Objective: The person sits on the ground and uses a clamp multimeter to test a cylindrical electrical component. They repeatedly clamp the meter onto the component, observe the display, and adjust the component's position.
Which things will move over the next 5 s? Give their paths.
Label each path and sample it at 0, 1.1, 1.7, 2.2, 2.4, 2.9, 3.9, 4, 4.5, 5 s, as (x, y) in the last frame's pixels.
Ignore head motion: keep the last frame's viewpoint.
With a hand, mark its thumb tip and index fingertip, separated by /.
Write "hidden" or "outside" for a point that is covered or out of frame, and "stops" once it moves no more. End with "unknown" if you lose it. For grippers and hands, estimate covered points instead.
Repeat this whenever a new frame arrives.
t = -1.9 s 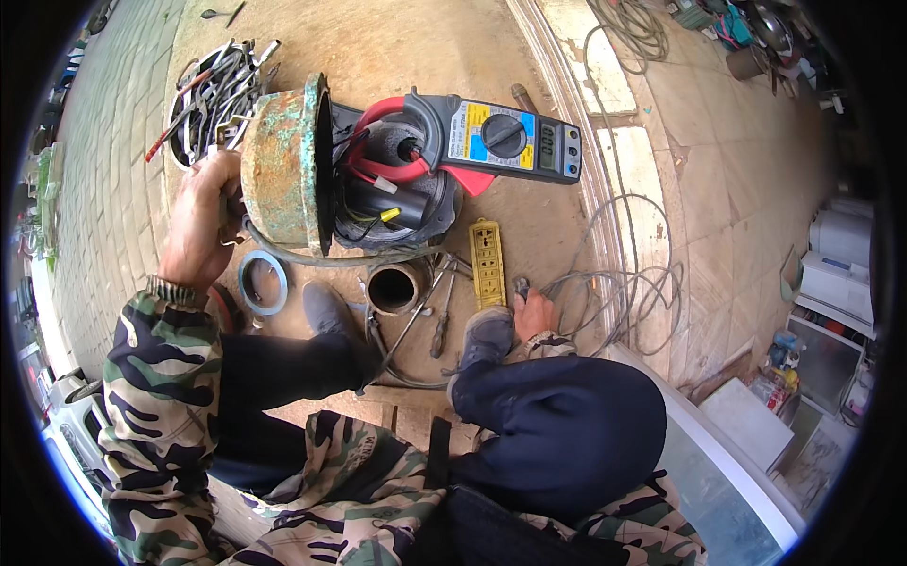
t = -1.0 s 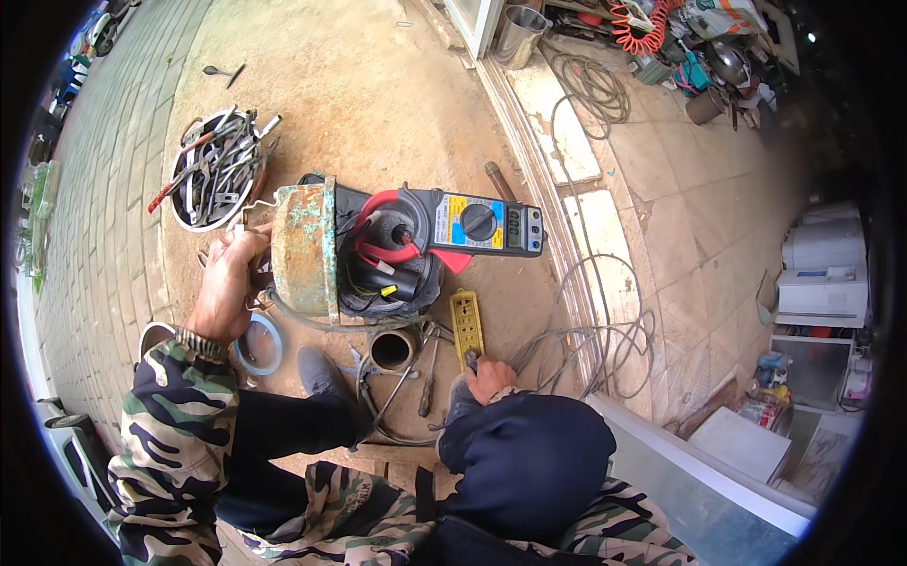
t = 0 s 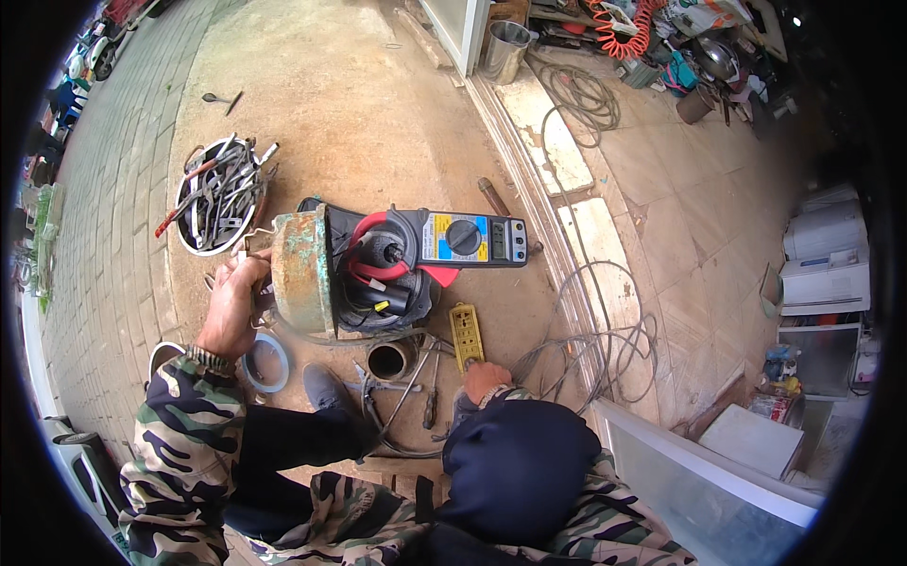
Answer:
left hand: (265, 269)/(285, 266) (261, 272)/(284, 264) (258, 274)/(283, 264) (259, 272)/(283, 262) (260, 271)/(284, 263) (261, 273)/(279, 271) (256, 275)/(282, 259) (260, 271)/(286, 254) (258, 266)/(255, 286) (258, 264)/(253, 283)

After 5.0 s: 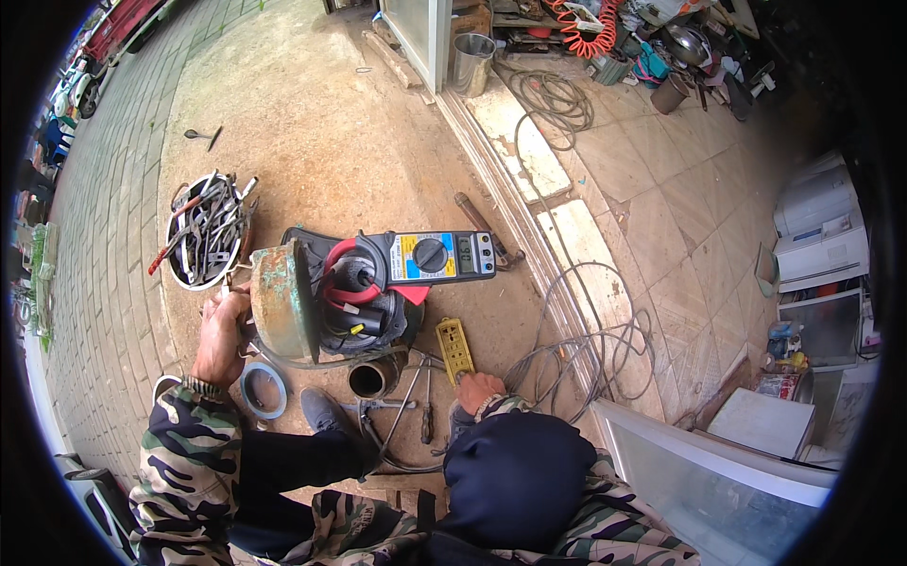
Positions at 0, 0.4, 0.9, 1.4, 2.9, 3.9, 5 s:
clamp multimeter with red jaws: (412, 259) (412, 259) (412, 259) (412, 259) (407, 256) (457, 272) (399, 307)
gray power plug with cord: (461, 376) (461, 376) (465, 383) (486, 388) stops
left hand: (247, 295)/(243, 313) (248, 296)/(243, 311) (250, 299)/(274, 283) (254, 297)/(278, 284) (250, 300)/(272, 283) (258, 299)/(263, 304) (257, 297)/(257, 307)
right hand: (456, 389)/(467, 388) (456, 391)/(467, 387) (462, 393)/(476, 390) (546, 346)/(565, 337) (422, 290)/(409, 211) (466, 317)/(479, 223) (403, 342)/(431, 270)

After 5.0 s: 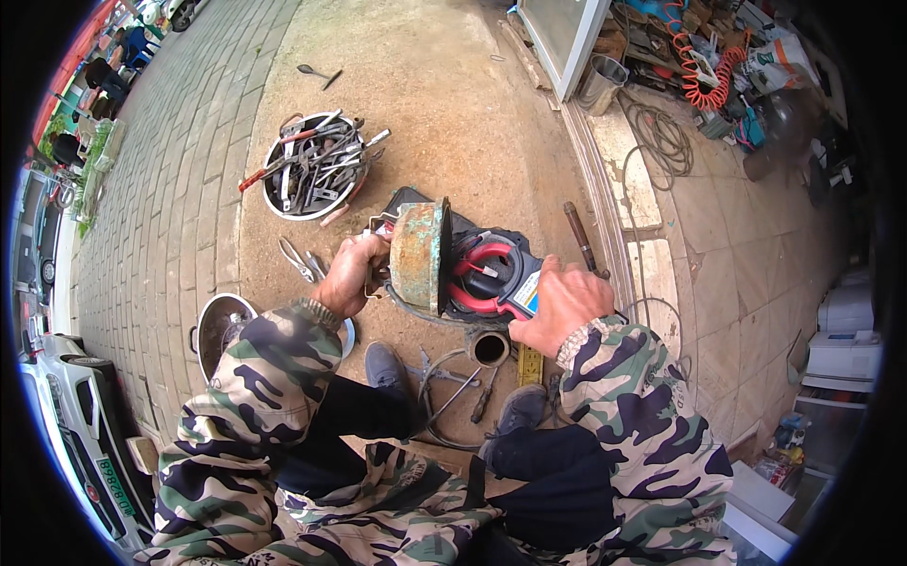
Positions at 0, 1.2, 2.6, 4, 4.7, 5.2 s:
clamp multimeter with red jaws: (529, 290) (541, 278) (544, 250) (542, 236) (536, 294) (554, 293)
left hand: (385, 245)/(383, 254) (385, 244)/(399, 245) (389, 246)/(411, 236) (392, 246)/(416, 238) (392, 235)/(417, 231) (402, 236)/(424, 233)
right hand: (523, 322)/(560, 266) (539, 310)/(558, 245) (547, 283)/(546, 223) (589, 263)/(582, 197) (567, 342)/(588, 297) (567, 338)/(574, 273)

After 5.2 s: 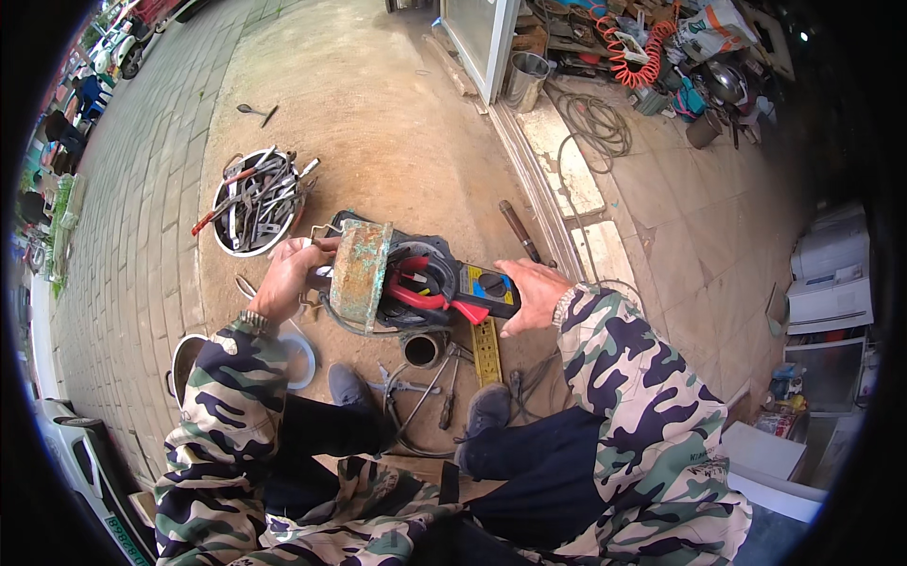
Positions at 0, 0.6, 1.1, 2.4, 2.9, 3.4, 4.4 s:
rusty green pump cover: (360, 275) (330, 282) (296, 281) (324, 271) (325, 274) (330, 276) (323, 280)
gray power plug with cord: (516, 379) (516, 379) (516, 379) (494, 375) (484, 374) stops
left hand: (323, 255)/(345, 249) (300, 264)/(318, 256) (267, 244)/(284, 237) (294, 242)/(305, 239) (292, 252)/(303, 249) (295, 256)/(292, 264) (290, 260)/(304, 256)
right hand: (507, 331)/(504, 266) (519, 366)/(526, 364) (524, 379)/(532, 380) (491, 385)/(502, 388) (478, 389)/(489, 385) (478, 385)/(487, 383) (468, 391)/(476, 387)

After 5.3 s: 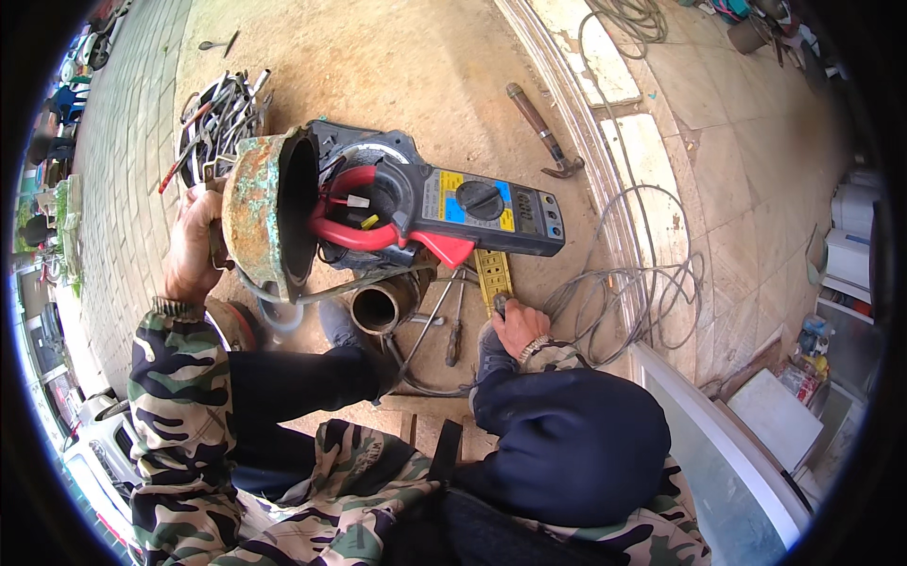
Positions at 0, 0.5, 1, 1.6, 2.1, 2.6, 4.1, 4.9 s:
rusty green pump cover: (269, 214) (256, 223) (259, 227) (260, 226) (260, 227) (260, 227) (258, 229) (282, 209)
gray power plug with cord: (502, 303) (491, 299) (491, 297) (493, 297) (494, 298) (494, 298) (494, 299) (552, 269)
left hand: (222, 196)/(238, 192) (213, 206)/(233, 189) (217, 213)/(243, 184) (223, 209)/(249, 182) (223, 208)/(246, 186) (223, 208)/(247, 185) (216, 211)/(234, 189) (226, 202)/(257, 177)
right hand: (495, 315)/(511, 312) (483, 312)/(497, 310) (482, 313)/(493, 312) (483, 314)/(494, 312) (483, 315)/(495, 312) (484, 315)/(494, 312) (482, 316)/(495, 311) (597, 297)/(615, 300)

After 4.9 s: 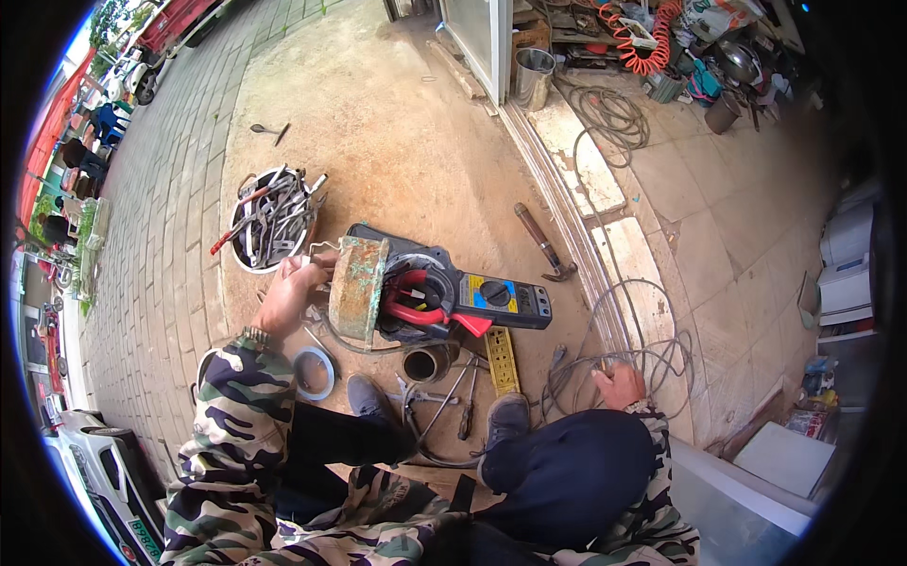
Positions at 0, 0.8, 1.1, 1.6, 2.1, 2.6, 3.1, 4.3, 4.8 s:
clamp multimeter with red jaws: (476, 294) (491, 290) (486, 289) (483, 289) (523, 274) (569, 275) (579, 282) stops
rusty green pump cover: (359, 289) (387, 284) (385, 284) (379, 285) (376, 284) (362, 283) (362, 288) (363, 296) (362, 296)
left hand: (318, 274)/(340, 262) (344, 272)/(368, 263) (340, 274)/(363, 264) (338, 269)/(360, 260) (335, 270)/(360, 262) (330, 276)/(353, 267) (328, 279)/(348, 269) stops
right hand: (594, 374)/(610, 376) (490, 338)/(508, 251) (487, 338)/(497, 267) (491, 328)/(501, 275) (531, 317)/(548, 264) (569, 324)/(598, 266) (579, 329)/(608, 274) stops

